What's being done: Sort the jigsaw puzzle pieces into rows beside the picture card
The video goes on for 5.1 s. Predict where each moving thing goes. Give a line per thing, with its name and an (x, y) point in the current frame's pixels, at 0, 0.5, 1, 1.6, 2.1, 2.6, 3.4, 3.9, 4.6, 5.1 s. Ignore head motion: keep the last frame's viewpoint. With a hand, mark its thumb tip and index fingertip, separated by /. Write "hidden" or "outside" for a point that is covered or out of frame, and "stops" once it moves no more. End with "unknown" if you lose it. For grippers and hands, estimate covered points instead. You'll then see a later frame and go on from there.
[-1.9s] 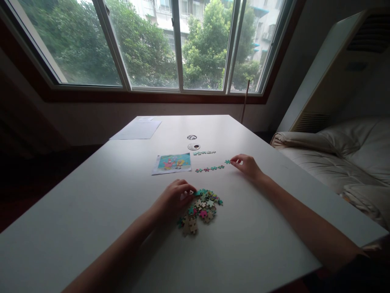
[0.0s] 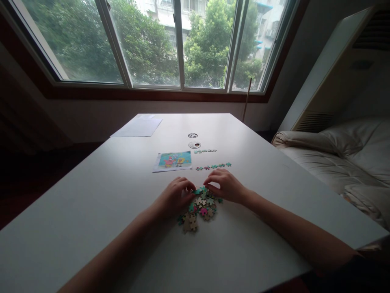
teal jigsaw piece: (198, 191) (198, 190) (209, 171) (215, 161) (221, 150) stops
green jigsaw piece: hidden hidden hidden hidden (194, 189) (194, 187) (194, 184) (203, 185) (209, 177) (223, 162)
left hand: (195, 194)/(196, 193) (194, 191)/(196, 189) (190, 187)/(192, 185) stops
right hand: (207, 186)/(206, 186) (204, 191)/(203, 189) (216, 172)/(214, 172) (221, 161)/(220, 161) (225, 150)/(225, 150) (221, 149)/(220, 149) (217, 175)/(214, 176) (207, 189)/(209, 189) (216, 178)/(215, 178) (230, 164)/(228, 163)

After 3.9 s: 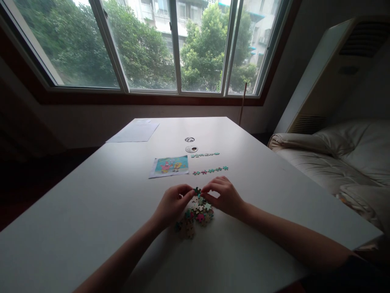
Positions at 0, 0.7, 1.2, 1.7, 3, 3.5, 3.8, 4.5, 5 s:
green jigsaw piece: (197, 191) (204, 182) (218, 167) (233, 167) hidden (229, 168) stops
multicolored jigsaw piece: hidden (193, 195) (193, 195) (193, 195) hidden (195, 191) (196, 191) (216, 168) (216, 166)
left hand: (196, 192)/(196, 197) (190, 193)/(192, 194) (185, 197)/(195, 194) (187, 196)/(194, 194) (182, 191)/(184, 193) (196, 189)/(196, 191) (196, 190)/(196, 193) (187, 195)/(192, 196) (191, 200)/(193, 200)
right hand: (202, 195)/(204, 194) (211, 183)/(210, 184) (225, 168)/(223, 168) (236, 166)/(236, 167) (223, 172)/(221, 173) (200, 198)/(199, 188) (200, 199)/(198, 189) (219, 174)/(217, 167) (220, 170)/(218, 164)

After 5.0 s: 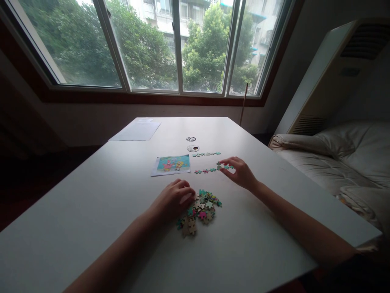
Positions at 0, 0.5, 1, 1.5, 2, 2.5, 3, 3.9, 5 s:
multicolored jigsaw piece: (219, 164) (223, 152) stops
teal jigsaw edge piece: hidden hidden (192, 191) (192, 187) (200, 186) (206, 179) (213, 172) (216, 154) (224, 151)
left hand: (194, 197)/(197, 197) (192, 194)/(194, 196) (189, 192)/(192, 197) (189, 188)/(190, 193) (199, 188)/(199, 191) (196, 187)/(198, 190) (193, 197)/(202, 190) (191, 196)/(195, 191) (193, 197)/(195, 192)
right hand: (222, 169)/(221, 163) (225, 154)/(224, 152) (223, 154)/(223, 152) (220, 159)/(218, 157) (205, 191)/(205, 188) (213, 182)/(212, 181) (218, 175)/(216, 174) (219, 155)/(219, 156) (224, 153)/(222, 151)

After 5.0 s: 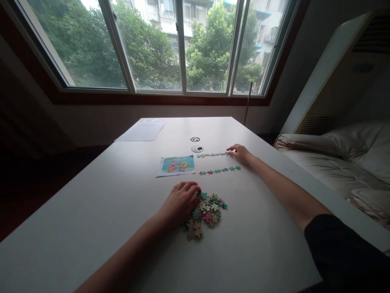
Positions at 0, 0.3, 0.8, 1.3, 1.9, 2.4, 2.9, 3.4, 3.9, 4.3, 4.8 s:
green jigsaw edge piece: hidden hidden hidden hidden (206, 197) (204, 197) (206, 193) (212, 195) (220, 180) (220, 181) (229, 156)
left hand: (199, 199)/(202, 194) (199, 199)/(202, 194) (200, 198)/(202, 194) (199, 197)/(200, 194) (201, 198)/(203, 195) (197, 199)/(201, 197) (204, 195)/(206, 191) (210, 195)/(208, 195) (193, 188)/(195, 186) (196, 194)/(201, 193) (198, 196)/(198, 195)
right hand: (229, 153)/(227, 151) (228, 154)/(227, 153) (232, 153)/(231, 152) (225, 156)/(223, 155) (214, 202)/(208, 195) (215, 203)/(210, 200) (214, 199)/(212, 197) (214, 200)/(213, 193) (223, 185)/(221, 179) (224, 185)/(222, 179) (232, 159)/(231, 157)

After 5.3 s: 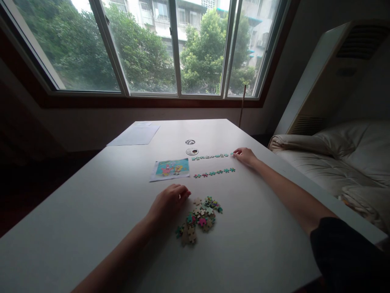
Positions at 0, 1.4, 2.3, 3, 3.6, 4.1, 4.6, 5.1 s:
teal jigsaw edge piece: hidden (199, 196) (215, 175) (225, 160) (234, 155) stops
left hand: (189, 193)/(187, 199) (199, 192)/(197, 199) (191, 200)/(197, 198) (193, 206)/(195, 202) (192, 205)/(193, 202) (192, 203)/(192, 202) (189, 199)/(191, 202) (195, 194)/(194, 200)
right hand: (234, 155)/(234, 154) (202, 205)/(201, 192) (218, 181)/(217, 173) (226, 164)/(225, 161) (234, 157)/(234, 155) (235, 156)/(235, 155) (231, 157)/(229, 154) (204, 201)/(204, 196)

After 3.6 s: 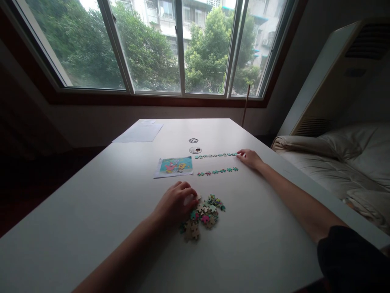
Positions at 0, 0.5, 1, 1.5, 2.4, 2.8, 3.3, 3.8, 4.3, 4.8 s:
teal-green jigsaw piece: hidden hidden (197, 194) (202, 191) (206, 195) (207, 193) (207, 203) (209, 195) (207, 191) (214, 180)
left hand: (197, 201)/(198, 199) (197, 200)/(197, 198) (194, 195)/(195, 199) (200, 190)/(199, 196) (204, 194)/(202, 200) (204, 193)/(202, 198) (206, 205)/(204, 207) (209, 197)/(206, 201) (208, 196)/(205, 201) (200, 195)/(200, 196)
right hand: (238, 156)/(238, 154) (239, 155)/(239, 154) (235, 156)/(233, 153) (209, 198)/(209, 192) (212, 196)/(211, 195) (214, 195)/(213, 194) (213, 201)/(210, 201) (209, 203)/(210, 193) (212, 195)/(212, 191) (220, 183)/(219, 182)

